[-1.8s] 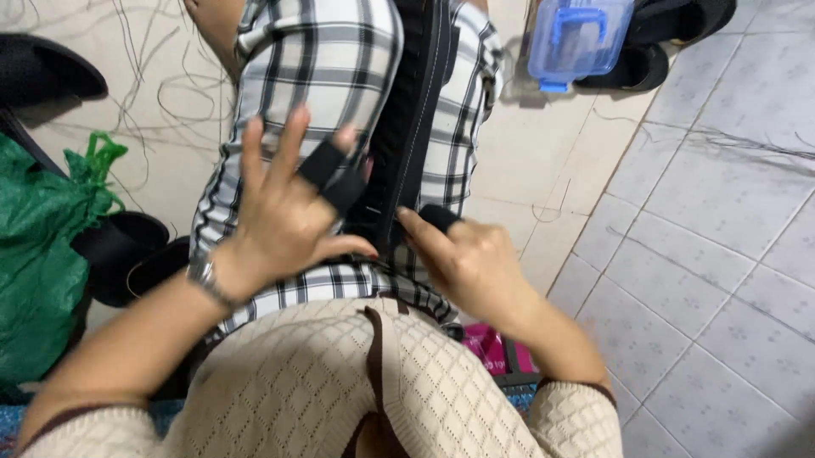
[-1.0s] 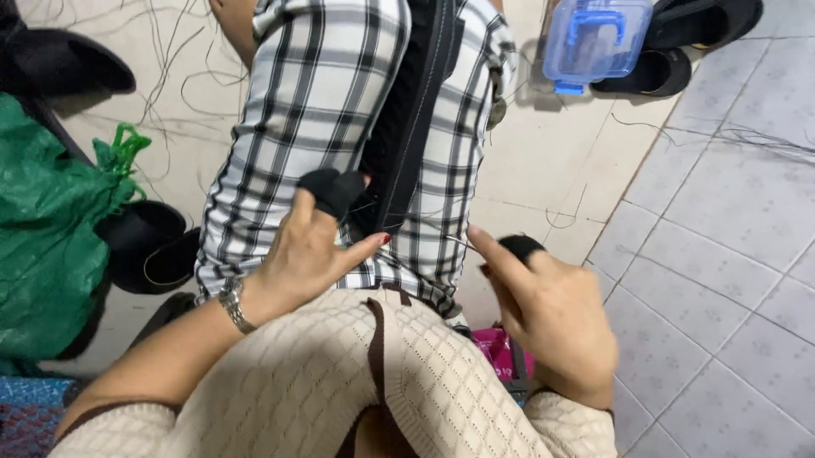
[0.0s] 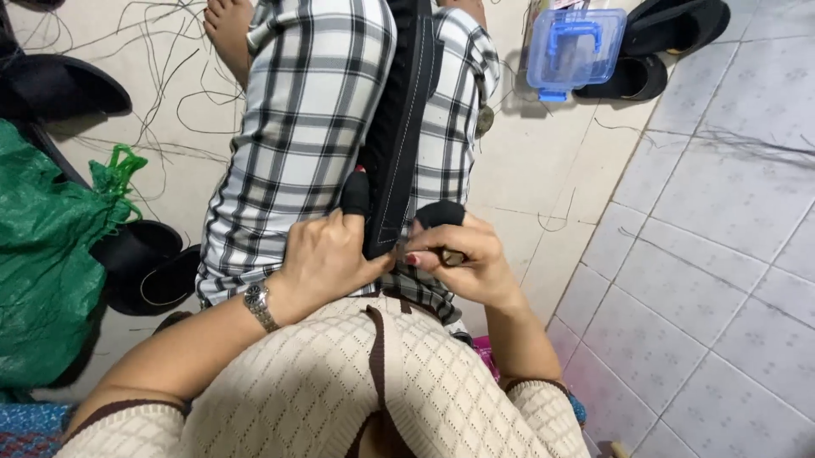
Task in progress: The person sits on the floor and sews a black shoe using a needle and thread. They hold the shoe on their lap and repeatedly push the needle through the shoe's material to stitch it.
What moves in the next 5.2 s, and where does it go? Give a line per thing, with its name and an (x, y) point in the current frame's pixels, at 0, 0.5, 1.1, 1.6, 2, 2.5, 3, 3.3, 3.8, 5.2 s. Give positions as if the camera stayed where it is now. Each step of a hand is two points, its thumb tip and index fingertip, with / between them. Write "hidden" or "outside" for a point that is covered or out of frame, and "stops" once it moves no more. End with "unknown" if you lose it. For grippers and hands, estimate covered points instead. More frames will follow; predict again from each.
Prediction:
wooden-handled sewing awl: (447, 256) (457, 243) (454, 262) (647, 233) (468, 239) (487, 180) (438, 214) (435, 211) (410, 213) (435, 245)
thin dark sewing thread: (396, 244) (387, 219) (397, 227) (387, 221) (392, 225) (391, 212) (383, 213) (383, 213) hidden (392, 218)
left hand: (395, 257)/(353, 226) (315, 224)/(289, 170) (401, 250)/(389, 173) (130, 143)/(105, 122) (335, 275)/(355, 252) (300, 264)/(282, 281) (364, 250)/(383, 135) (369, 243)/(381, 138) (376, 236)/(375, 159) (390, 243)/(363, 173)
right hand: (408, 263)/(412, 250) (414, 264)/(442, 216) (450, 263)/(437, 248) (632, 195)/(649, 186) (432, 249)/(428, 247) (462, 166)/(471, 150) (433, 223)/(406, 201) (437, 226)/(404, 195) (418, 224)/(406, 197) (413, 261)/(414, 246)

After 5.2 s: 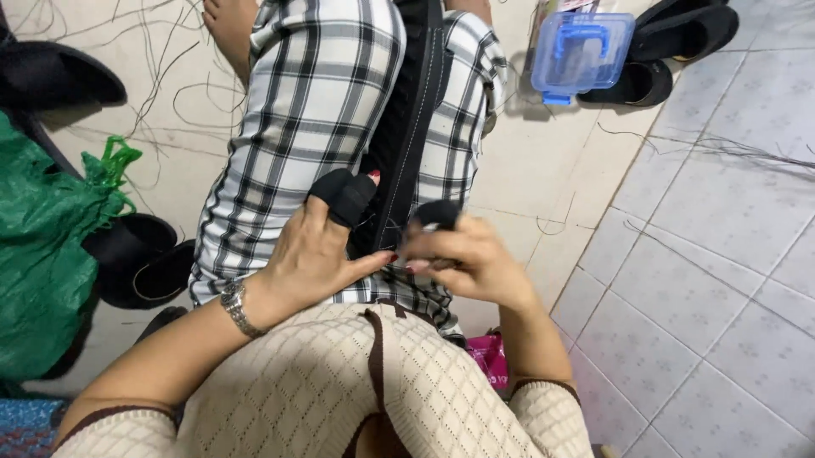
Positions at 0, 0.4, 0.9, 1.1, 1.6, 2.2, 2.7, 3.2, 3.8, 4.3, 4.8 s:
wooden-handled sewing awl: (436, 261) (419, 245) (481, 234) (461, 254) (488, 187) (436, 223) (427, 220) (413, 204) (401, 204) (465, 264) (449, 244)
thin dark sewing thread: (392, 232) (393, 215) (393, 211) (390, 227) (396, 220) (381, 217) (381, 217) (365, 207) (376, 202) (396, 218) (397, 221)
left hand: (390, 255)/(364, 184) (364, 236)/(361, 197) (296, 215)/(262, 230) (342, 277)/(319, 296) (319, 286)/(285, 300) (368, 262)/(387, 143) (370, 250)/(386, 150) (334, 242)/(332, 236) (361, 222)/(362, 201) (379, 262)/(350, 191) (396, 261)/(362, 210)
right hand: (413, 277)/(415, 261) (431, 231)/(417, 210) (484, 235)/(491, 190) (430, 257)/(429, 254) (466, 158)/(465, 163) (435, 234)/(409, 209) (435, 241)/(403, 204) (422, 221)/(423, 210) (415, 212)/(405, 197) (445, 271)/(440, 228) (409, 251)/(412, 247)

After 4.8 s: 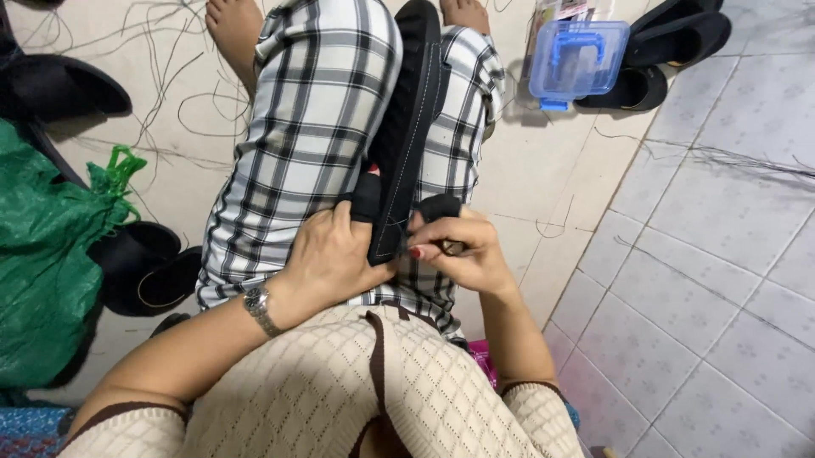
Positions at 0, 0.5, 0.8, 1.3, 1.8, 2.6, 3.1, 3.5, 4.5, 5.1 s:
black shoe with white stitching: (407, 130) (403, 142) (408, 144) (394, 160) (400, 163) stops
wooden-handled sewing awl: (450, 247) (436, 267) (437, 264) (451, 265) (443, 276) (642, 266) (481, 224) (522, 206) (418, 241) (403, 231)
thin dark sewing thread: (399, 225) (391, 242) (401, 236) (397, 254) (406, 242) (394, 239) (392, 240) (386, 241) (373, 235) (381, 238)
left hand: (399, 265)/(365, 216) (398, 272)/(363, 219) (394, 273)/(367, 218) (398, 287)/(357, 225) (377, 281)/(366, 209) (197, 194)/(165, 209) (362, 248)/(334, 230) (184, 188)/(165, 224) (382, 269)/(398, 170) (364, 252)/(368, 239)
right hand: (411, 254)/(414, 251) (407, 271)/(407, 262) (410, 269)/(412, 254) (413, 281)/(416, 282) (458, 268)/(459, 254) (621, 235)/(636, 219) (451, 232)/(445, 239) (505, 194)/(512, 170) (430, 260)/(402, 224) (417, 239)/(413, 231)

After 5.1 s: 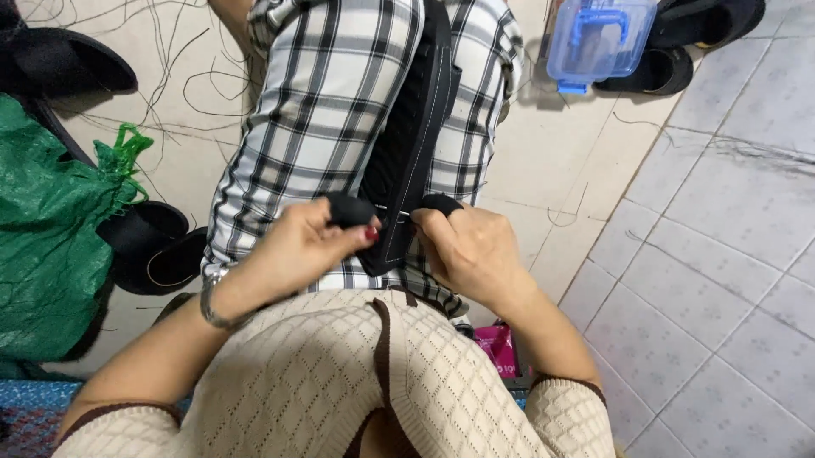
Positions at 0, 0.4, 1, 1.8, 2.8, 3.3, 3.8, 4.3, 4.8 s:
wooden-handled sewing awl: (407, 214) (401, 210) (476, 259) (467, 225) (511, 155) (444, 219) (443, 216) (419, 207) (403, 201)
thin dark sewing thread: (385, 221) (373, 208) (400, 216) (402, 206) (394, 218) (383, 214) (383, 214) (380, 211) (377, 234)
left hand: (366, 235)/(371, 222) (354, 219)/(363, 199) (363, 247)/(336, 178) (342, 207)/(333, 209) (358, 267)/(319, 276) (332, 215)/(315, 135) (378, 251)/(399, 135) (367, 231)/(347, 192) (386, 259)/(375, 241)
right hand: (422, 223)/(419, 215) (432, 215)/(407, 204) (452, 263)/(446, 219) (488, 202)/(479, 203) (476, 144)/(475, 157) (442, 230)/(419, 203) (447, 238)/(412, 199) (427, 215)/(425, 194) (421, 221)/(413, 200)

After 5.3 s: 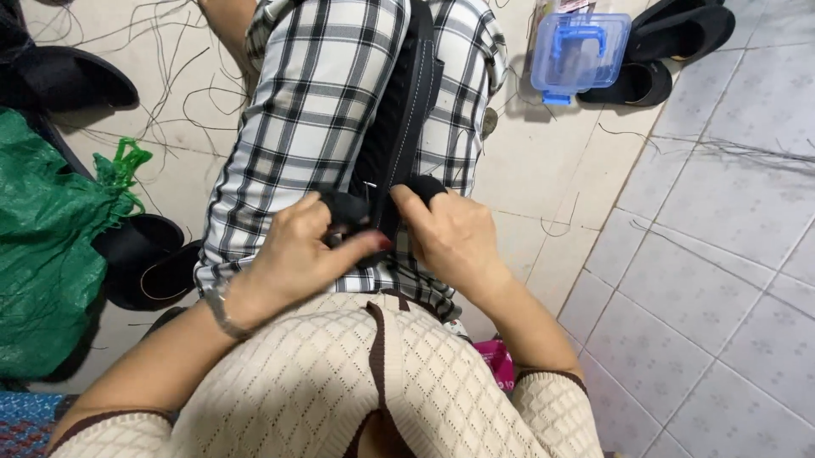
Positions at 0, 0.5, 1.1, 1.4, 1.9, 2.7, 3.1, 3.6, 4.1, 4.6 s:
black shoe with white stitching: (400, 130) (399, 131) (399, 131) (399, 131) (399, 131) (392, 137) (391, 137) (380, 166) (390, 160) (389, 162)
wooden-handled sewing awl: (388, 191) (439, 222) (434, 209) (454, 213) (445, 219) (408, 177) (405, 180) (575, 197) (434, 215) (427, 224)
thin dark sewing thread: (369, 201) (388, 196) (396, 192) (388, 195) (385, 200) hidden hidden (375, 216) stops
left hand: (377, 238)/(361, 218) (376, 246)/(334, 178) (360, 202)/(360, 171) (320, 196)/(318, 188) (351, 249)/(310, 244) (372, 265)/(338, 219) (385, 257)/(356, 200) (182, 178)/(174, 181) (361, 252)/(381, 139) (372, 247)/(386, 145)
right hand: (411, 208)/(392, 189) (416, 232)/(423, 206) (441, 208)/(428, 169) (461, 205)/(465, 182) (425, 229)/(429, 201) (385, 166)/(449, 94) (380, 165)/(435, 90) (545, 190)/(558, 165) (430, 227)/(407, 200) (428, 229)/(403, 195)

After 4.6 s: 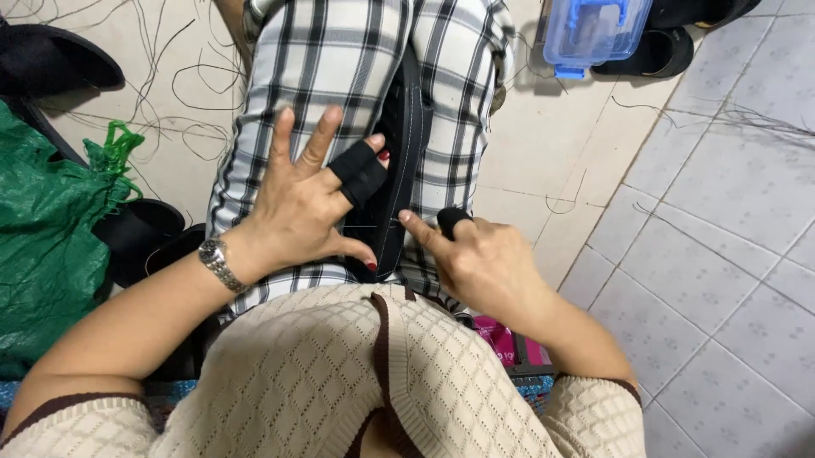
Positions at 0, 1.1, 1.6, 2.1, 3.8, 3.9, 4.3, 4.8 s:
wooden-handled sewing awl: (436, 237) (408, 224) (392, 218) (451, 246) (468, 200) (527, 179) (446, 224) (441, 224)
thin dark sewing thread: (369, 228) (366, 242) (370, 220) (389, 220) (394, 217) (391, 217) (380, 220) (380, 220)
left hand: (378, 255)/(391, 153) (338, 263)/(335, 254) (378, 247)/(358, 222) (385, 272)/(332, 228) (336, 278)/(302, 292) (259, 246)/(270, 239) (349, 240)/(353, 123) (375, 249)/(396, 138)
right hand: (437, 242)/(410, 207) (415, 229)/(419, 223) (416, 228)/(404, 214) (422, 251)/(422, 231) (442, 176)/(439, 181) (495, 173)/(506, 150) (440, 233)/(415, 207) (436, 239)/(412, 201)

